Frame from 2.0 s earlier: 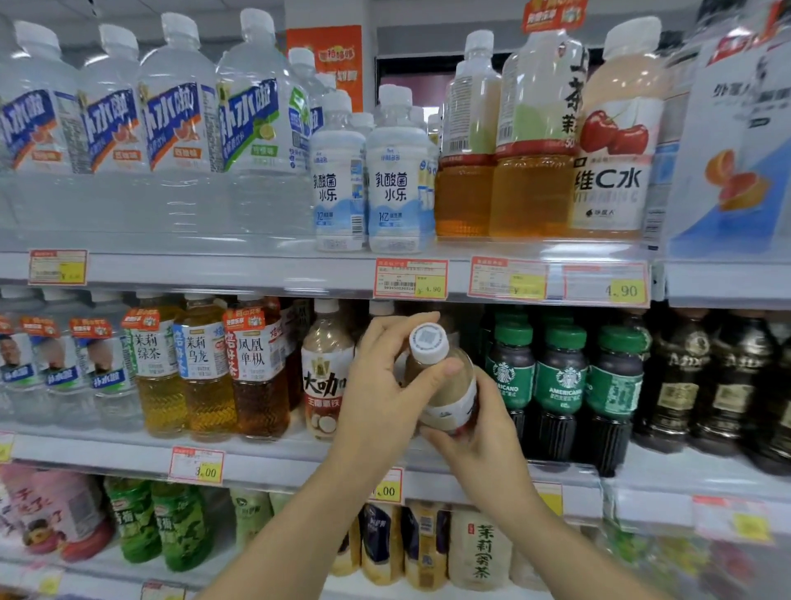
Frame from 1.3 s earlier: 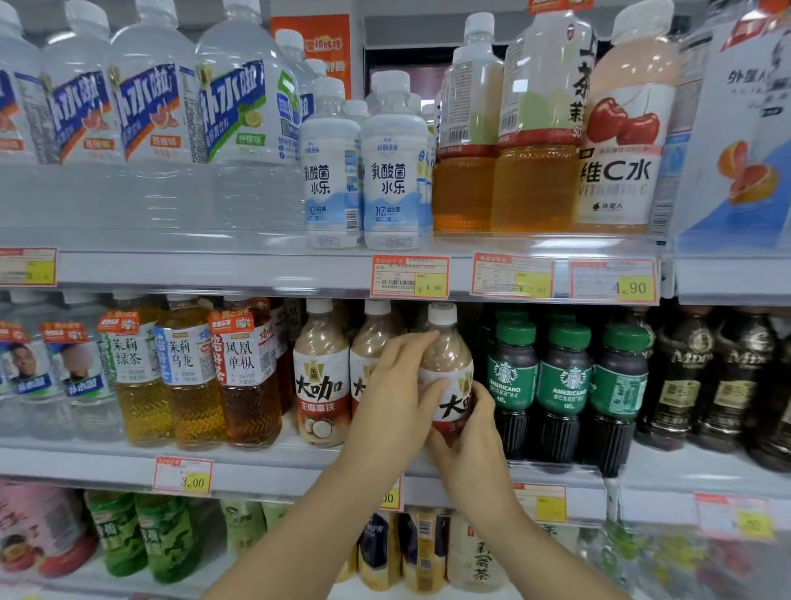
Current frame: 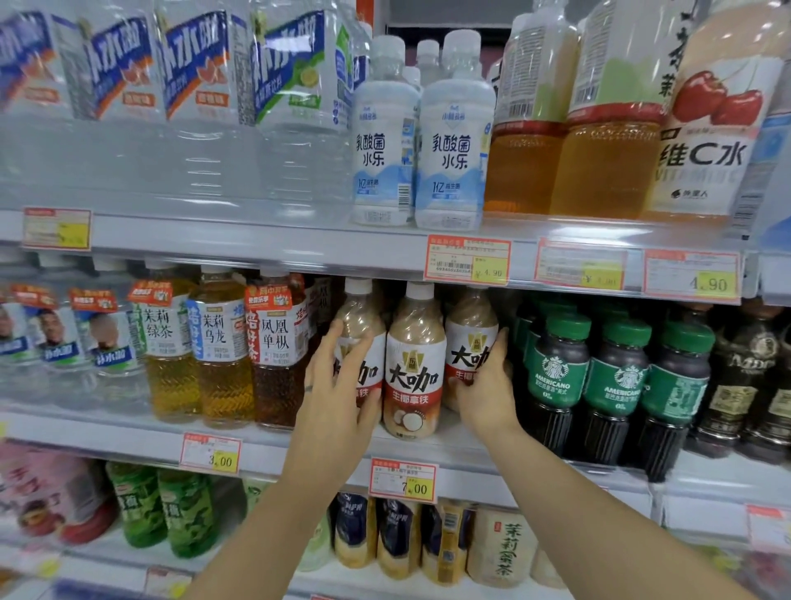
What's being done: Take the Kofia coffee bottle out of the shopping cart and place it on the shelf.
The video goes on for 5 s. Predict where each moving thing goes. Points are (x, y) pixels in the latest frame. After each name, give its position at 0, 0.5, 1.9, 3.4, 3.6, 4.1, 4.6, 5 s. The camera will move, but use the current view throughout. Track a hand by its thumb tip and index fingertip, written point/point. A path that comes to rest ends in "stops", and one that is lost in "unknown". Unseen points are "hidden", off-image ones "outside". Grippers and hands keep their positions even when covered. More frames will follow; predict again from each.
Kofia coffee bottle with white cap: hidden hidden outside (478, 363) stops
left hand: (378, 386)/(377, 327) (329, 446)/(334, 406) outside (491, 408)/(463, 344) (446, 394)/(435, 347) (426, 393)/(403, 327) (425, 397)/(394, 331) (419, 415)/(392, 338)
right hand: (453, 377)/(502, 325) (437, 454)/(437, 396) outside (464, 408)/(503, 344) (446, 411)/(487, 354) (447, 402)/(495, 352) (453, 420)/(508, 349) (456, 422)/(499, 356)

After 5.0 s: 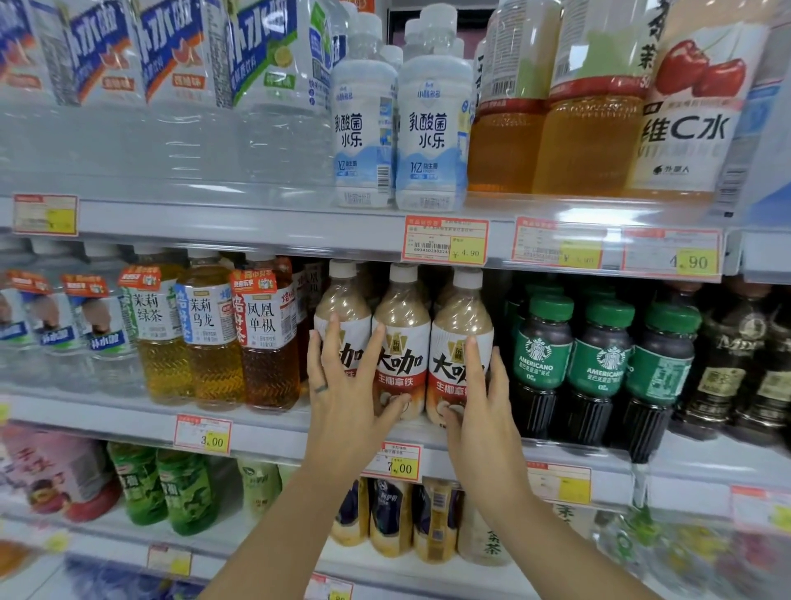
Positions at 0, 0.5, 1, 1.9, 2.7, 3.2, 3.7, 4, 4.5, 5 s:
green-capped Starbucks Americano bottle: (654, 380) (654, 380) (654, 380) (659, 379) outside (741, 386) (628, 375) (639, 365) (680, 404) (678, 380)
green-capped Starbucks Americano bottle: (540, 366) (540, 366) (540, 366) (548, 366) (541, 361) (580, 364) (558, 364) (560, 362) (581, 368) (581, 368)
left hand: (406, 398)/(377, 321) (414, 390)/(387, 322) (582, 394)/(563, 322) (567, 392)/(523, 321) (605, 426)/(584, 332) (605, 392)/(595, 341) (568, 400)/(576, 338) (569, 400)/(576, 341) (702, 503)/(651, 387) (665, 470)/(641, 374)
right hand: (441, 405)/(480, 337) (437, 417)/(463, 349) (643, 406)/(698, 352) (629, 408)/(678, 351) (709, 402)/outside (676, 421)/(756, 357) (583, 400)/(642, 354) (590, 386)/(653, 342) (685, 429)/(654, 374) (637, 419)/(661, 362)

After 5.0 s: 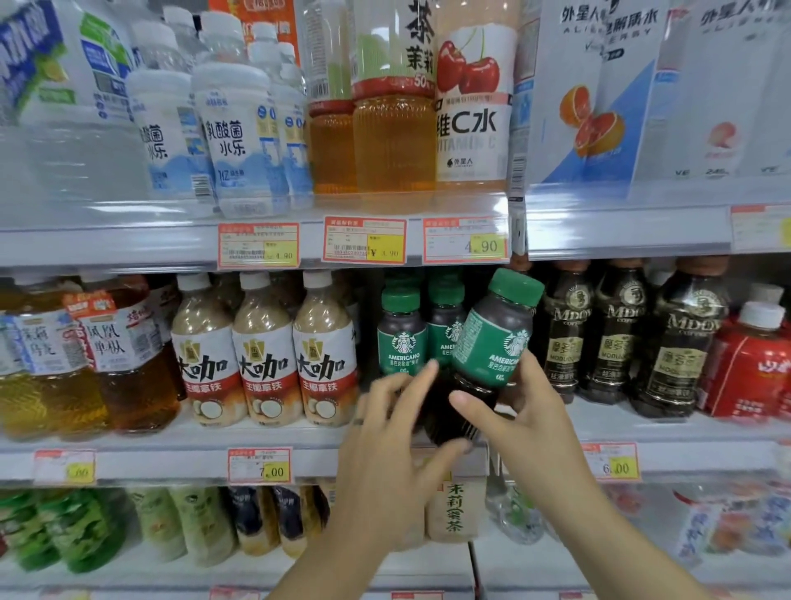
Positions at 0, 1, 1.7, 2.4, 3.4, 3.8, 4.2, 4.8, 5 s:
green-capped Starbucks Americano bottle: (484, 356) (449, 346) (447, 355) (448, 353) stops
left hand: (473, 442)/(444, 356) (407, 385)/(377, 317) (412, 389)/(379, 315) (408, 389)/(379, 315) (409, 383)/(374, 311) (409, 377)/(373, 308) (410, 380)/(371, 309) (569, 389)/(553, 321) (559, 390)/(540, 329)
right hand: (451, 398)/(471, 342) (422, 376)/(452, 315) (419, 384)/(443, 314) (422, 355)/(445, 298) (437, 392)/(456, 332) (434, 385)/(454, 325) (431, 387)/(461, 319) (668, 379)/(704, 323) (663, 370)/(729, 313)

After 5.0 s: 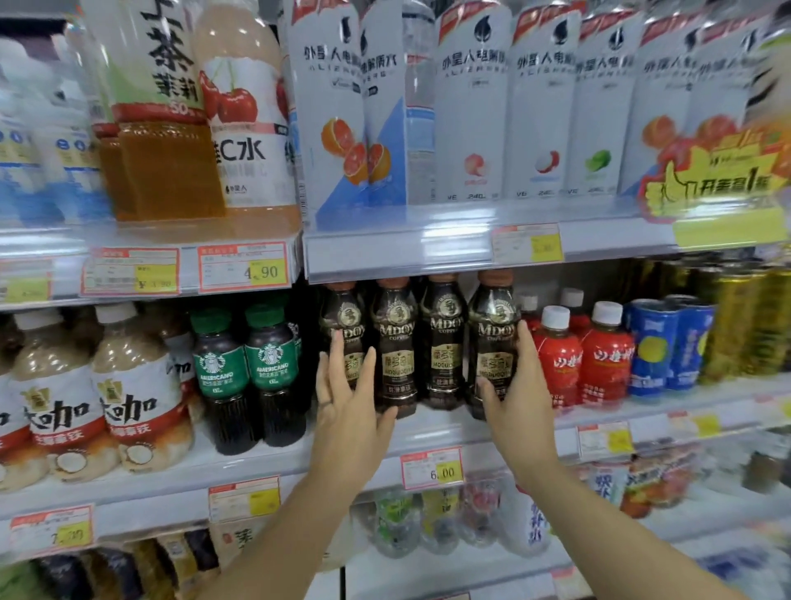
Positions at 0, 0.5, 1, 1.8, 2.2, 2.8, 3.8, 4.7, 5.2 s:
dark Mdoy coffee bottle: (493, 344) (499, 345) (502, 347) (404, 360) (422, 368) (414, 361) (415, 357) (510, 340) (492, 339)
left hand: (394, 403)/(374, 345) (432, 354)/(455, 296) (499, 376)/(476, 304) (432, 396)/(397, 334) (451, 404)/(411, 339) (432, 396)/(402, 338) (434, 394)/(413, 333) (439, 374)/(449, 334) (434, 393)/(431, 318)
right hand: (480, 374)/(523, 318) (491, 347)/(518, 272) (494, 370)/(502, 302) (447, 335)/(459, 298) (447, 340)/(451, 295) (456, 329)/(454, 295) (488, 279)/(465, 278) (495, 338)/(507, 310) (477, 307)/(500, 284)

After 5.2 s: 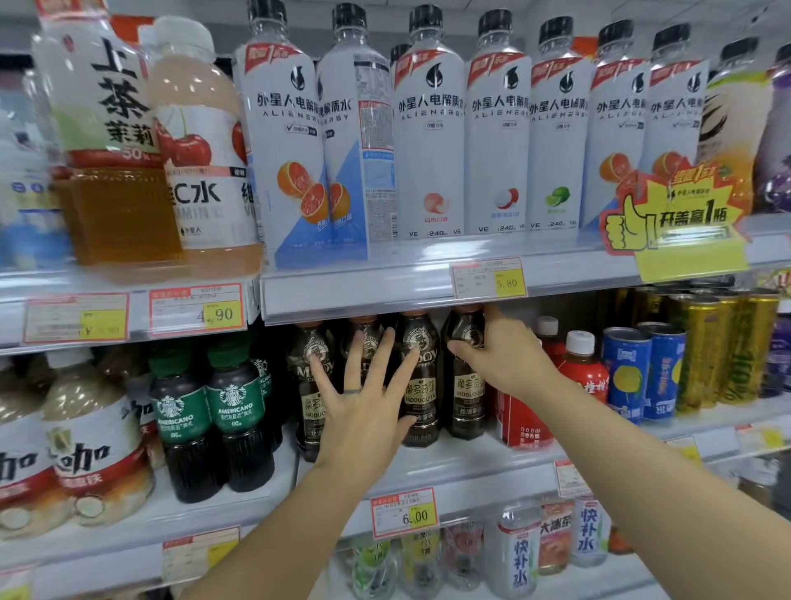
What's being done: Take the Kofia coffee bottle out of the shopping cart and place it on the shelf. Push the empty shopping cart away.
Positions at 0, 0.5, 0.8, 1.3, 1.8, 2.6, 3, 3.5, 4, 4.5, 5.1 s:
left hand: (407, 430)/(402, 352) (369, 421)/(340, 353) (367, 422)/(334, 352) (363, 422)/(316, 355) (333, 412)/(288, 360) (327, 419)/(293, 358) (328, 419)/(291, 361) (354, 447)/(340, 386) (343, 457)/(342, 402) outside unknown
right hand: (448, 339)/(472, 315) (460, 391)/(452, 326) (485, 395)/(458, 334) (456, 394)/(446, 344) (416, 399)/(427, 343) (363, 405)/(393, 363) (453, 382)/(482, 347) (464, 388)/(487, 344) (438, 426)/(454, 373) outside outside

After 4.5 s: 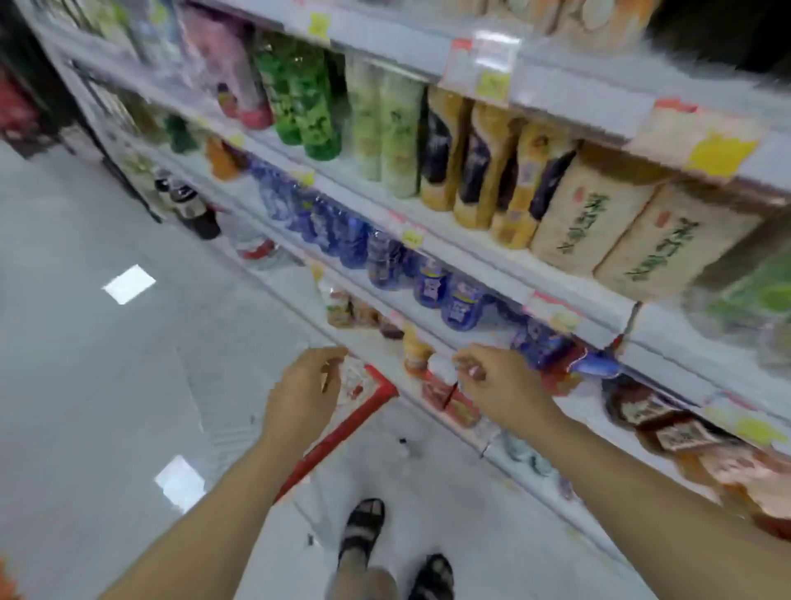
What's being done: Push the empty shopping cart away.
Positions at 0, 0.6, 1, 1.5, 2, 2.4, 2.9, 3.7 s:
white shopping cart with red handle: (272, 433) (252, 406) (330, 486) outside outside hidden hidden hidden
left hand: (331, 371)/(342, 354) (295, 485)/(304, 470) outside/(372, 590) outside outside outside unknown
right hand: (459, 372)/(447, 358) (334, 452)/(335, 429) (409, 590)/(418, 553) outside outside unknown

